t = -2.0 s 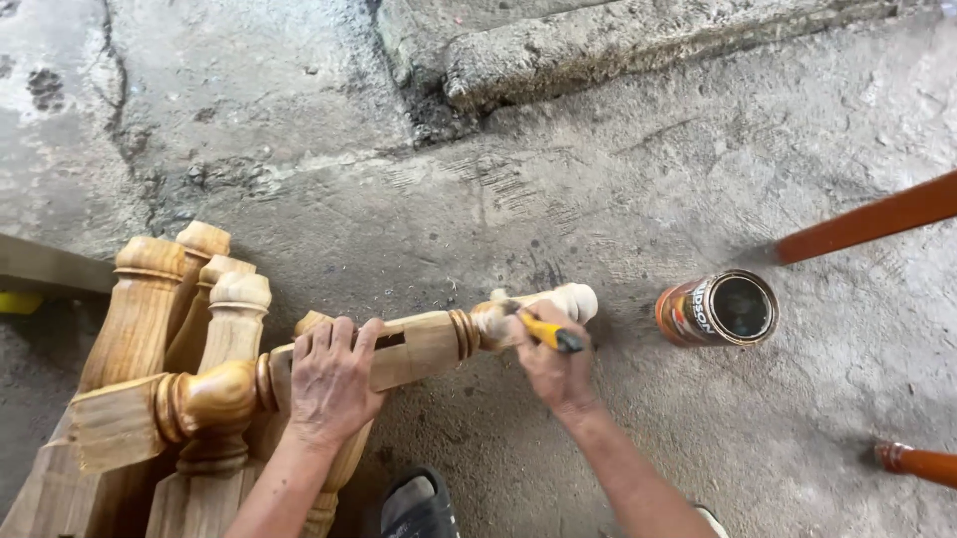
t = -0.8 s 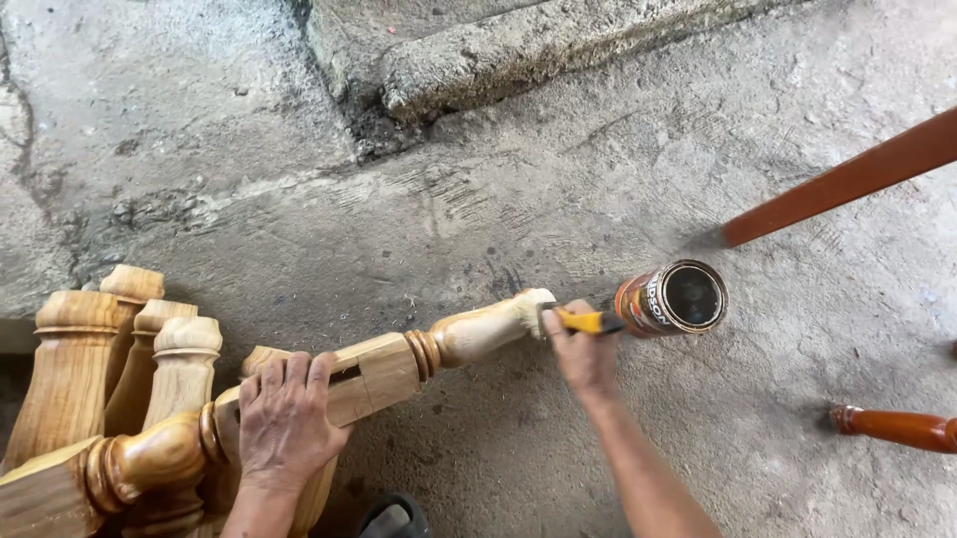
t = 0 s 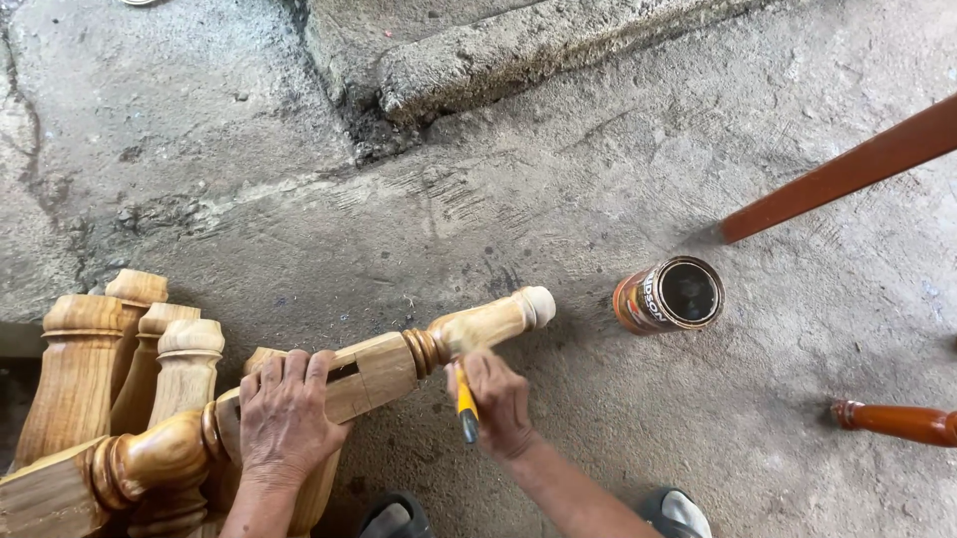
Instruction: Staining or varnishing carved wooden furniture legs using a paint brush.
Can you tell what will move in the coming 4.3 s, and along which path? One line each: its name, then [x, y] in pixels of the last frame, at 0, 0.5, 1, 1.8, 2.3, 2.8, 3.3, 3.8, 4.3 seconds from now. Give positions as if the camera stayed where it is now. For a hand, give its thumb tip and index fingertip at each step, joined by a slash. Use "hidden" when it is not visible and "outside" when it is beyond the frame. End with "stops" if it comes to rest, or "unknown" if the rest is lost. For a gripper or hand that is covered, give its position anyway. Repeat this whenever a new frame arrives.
carved wooden furniture leg: [316, 392] [318, 392] [313, 406] [318, 403] [316, 401] [316, 409] stops
yellow-handled paint brush: [464, 393] [514, 341] [561, 286] [553, 266] [566, 279] [590, 266] [566, 271] [577, 268] [562, 287]
left hand: [344, 420]/[328, 355] [336, 419]/[326, 367] [337, 425]/[333, 378] [336, 419]/[335, 375] [336, 419]/[335, 376] [335, 428]/[337, 383] [343, 430]/[340, 402] stops
right hand: [460, 356]/[469, 365] [503, 330]/[508, 336] [538, 288]/[546, 294] [535, 289]/[544, 287] [551, 288]/[561, 285] [565, 288]/[574, 282] [554, 285]/[568, 278] [555, 292]/[570, 281] [541, 296]/[546, 298]

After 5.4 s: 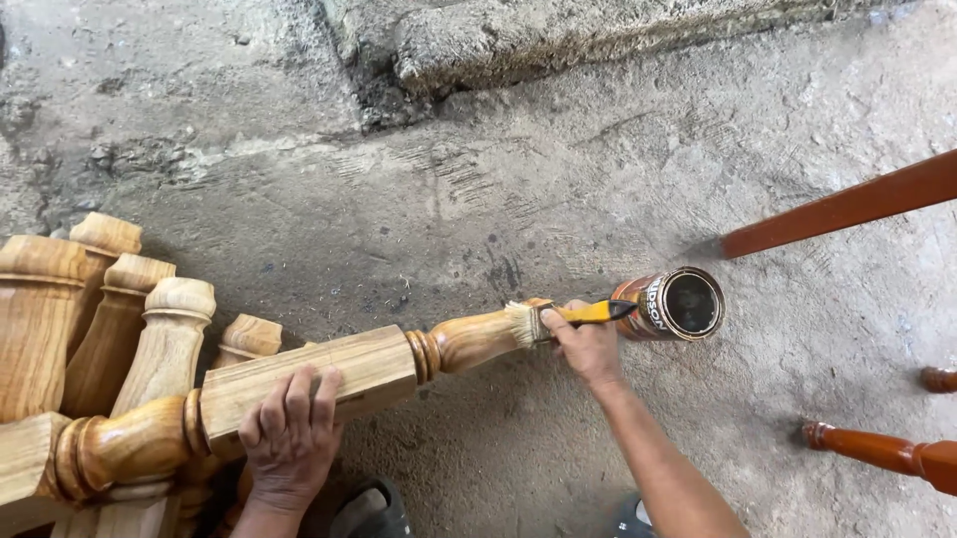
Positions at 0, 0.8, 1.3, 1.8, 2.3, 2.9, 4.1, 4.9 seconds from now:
carved wooden furniture leg: [308, 384] [313, 372] [311, 378] [309, 369] [309, 378] [314, 340] [322, 332] [322, 331]
yellow-handled paint brush: [571, 315] [540, 322] [560, 293] [546, 278] [536, 335] [509, 342] [691, 292] [755, 298]
left hand: [331, 405]/[329, 374] [331, 390]/[329, 346] [330, 394]/[332, 362] [329, 391]/[333, 359] [329, 383]/[331, 346] [354, 376]/[323, 307] [357, 371]/[343, 294] [357, 371]/[346, 296]
right hand: [531, 318]/[535, 324] [519, 323]/[520, 310] [523, 302]/[537, 306] [525, 298]/[534, 298] [525, 346]/[522, 328] [497, 331]/[500, 337] [678, 294]/[703, 291] [731, 298]/[735, 299]

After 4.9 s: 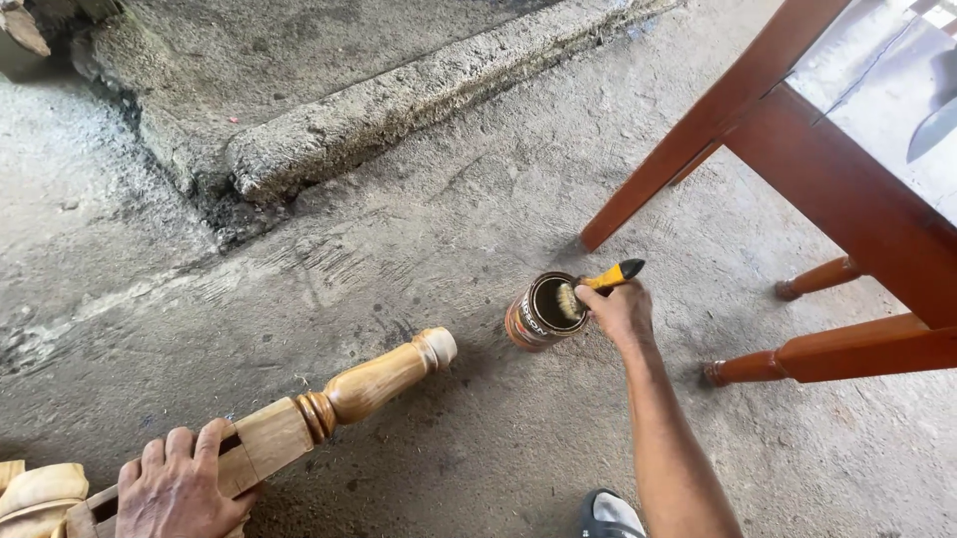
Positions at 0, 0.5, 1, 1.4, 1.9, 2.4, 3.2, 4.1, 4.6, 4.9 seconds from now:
carved wooden furniture leg: [203, 474] [201, 480] [200, 486] [205, 477] [201, 478] [204, 488] [208, 495] [210, 469] [212, 488] [212, 485]
yellow-handled paint brush: [597, 282] [575, 289] [574, 278] [448, 378] [406, 413] [409, 398] [397, 348] [442, 329] [454, 322] [478, 408]
left hand: [256, 498]/[222, 428] [256, 497]/[223, 434] [256, 497]/[220, 427] [266, 499]/[220, 433] [265, 496]/[221, 433] [268, 504]/[223, 441] [260, 502]/[234, 434] [276, 490]/[230, 429] stops
right hand: [578, 290]/[585, 288] [571, 296]/[580, 292] [564, 278]/[579, 282] [438, 375]/[438, 366] [388, 406]/[396, 404] [393, 396]/[400, 392] [391, 350]/[396, 346] [425, 329]/[430, 328] [446, 342]/[448, 338] [463, 399]/[466, 389]

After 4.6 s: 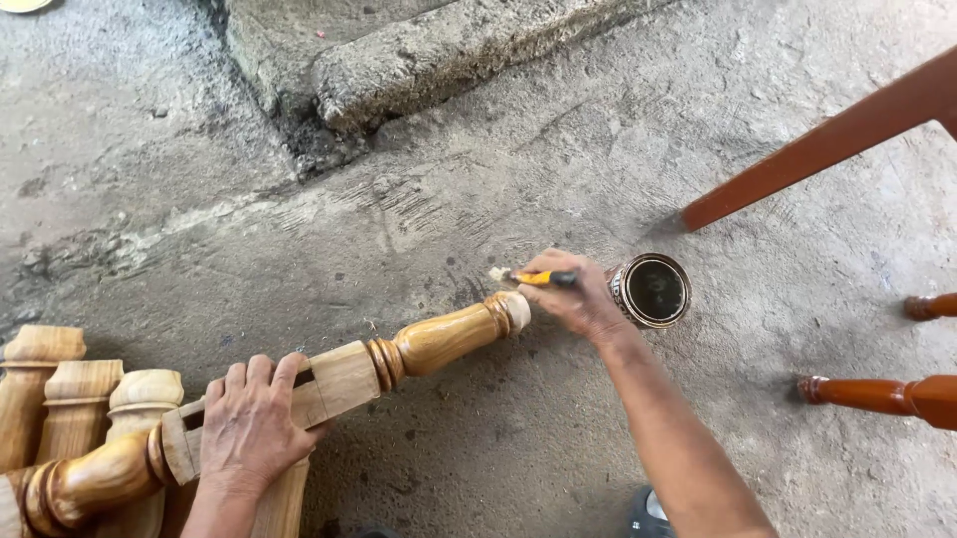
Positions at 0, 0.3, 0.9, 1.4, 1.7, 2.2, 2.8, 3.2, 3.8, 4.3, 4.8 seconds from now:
carved wooden furniture leg: [274, 407] [273, 404] [271, 391] [271, 390] [270, 392] [280, 411] [288, 431] [284, 440] [285, 445] [265, 461] [260, 473]
yellow-handled paint brush: [532, 278] [545, 374] [560, 372] [570, 325] [568, 349] [560, 323] [436, 408] [605, 317] [564, 405] [555, 348] [534, 327]
left hand: [328, 426]/[300, 358] [327, 419]/[298, 353] [327, 418]/[290, 350] [328, 414]/[292, 349] [327, 417]/[291, 350] [317, 434]/[302, 367] [363, 447]/[326, 368] [359, 454]/[317, 376] [360, 458]/[319, 380] [322, 460]/[294, 399] [356, 465]/[296, 395]
right hand: [520, 298]/[523, 294] [529, 361]/[535, 352] [533, 354]/[539, 355] [559, 316]/[557, 319] [557, 332]/[554, 336] [531, 324]/[541, 327] [435, 394]/[444, 385] [577, 311]/[576, 314] [550, 384]/[564, 394] [542, 334]/[543, 343] [521, 316]/[529, 319]

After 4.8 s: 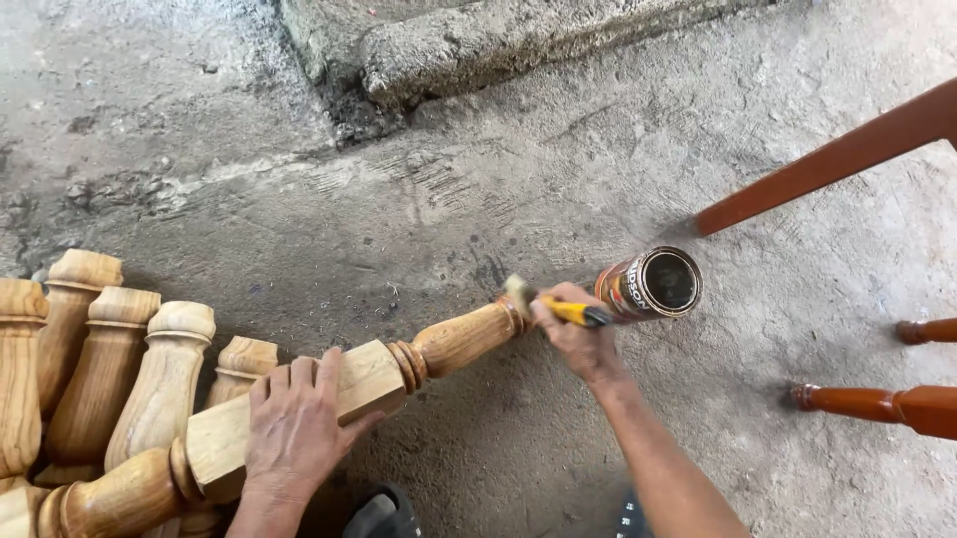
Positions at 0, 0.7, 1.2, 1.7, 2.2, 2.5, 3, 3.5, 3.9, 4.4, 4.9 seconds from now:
carved wooden furniture leg: [296, 414] [300, 431] [301, 448] [292, 451] [291, 453] [289, 442] [292, 426] [306, 425] [294, 404] [282, 418] [289, 445]
yellow-handled paint brush: [556, 308] [569, 321] [534, 310] [476, 340] [478, 363] [522, 336] [532, 336] [491, 415] [560, 378] [566, 330] [510, 340]
left hand: [383, 417]/[333, 347] [371, 436]/[339, 373] [381, 447]/[336, 388] [352, 464]/[299, 415] [353, 457]/[288, 428] [329, 426]/[287, 391] [346, 441]/[315, 362] [351, 441]/[315, 378] [334, 450]/[303, 372] [313, 450]/[288, 389] [324, 455]/[316, 431]
right hand: [545, 297]/[551, 301] [556, 312]/[566, 318] [523, 312]/[536, 313] [454, 347]/[465, 348] [455, 383]/[460, 385] [491, 343]/[495, 348] [505, 341]/[511, 340] [482, 405]/[492, 407] [531, 370]/[542, 372] [534, 327]/[540, 328] [491, 344]/[494, 343]

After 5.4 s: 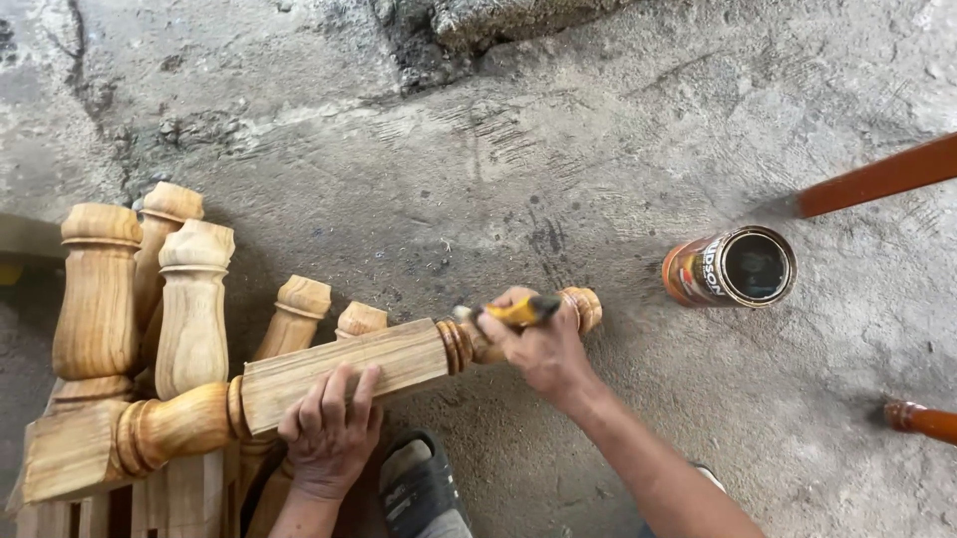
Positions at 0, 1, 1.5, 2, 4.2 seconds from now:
carved wooden furniture leg: [344, 374] [354, 369] [354, 391] [364, 425] [352, 408]
yellow-handled paint brush: [505, 314] [528, 305] [509, 332] [631, 273] [833, 288]
left hand: [366, 394]/[368, 367] [389, 386]/[378, 355] [412, 409]/[391, 343] [402, 446]/[401, 414] [366, 474]/[379, 431]
right hand: [499, 306]/[502, 312] [523, 299]/[526, 294] [523, 317]/[536, 326] [605, 293]/[617, 300] [801, 300]/[812, 290]

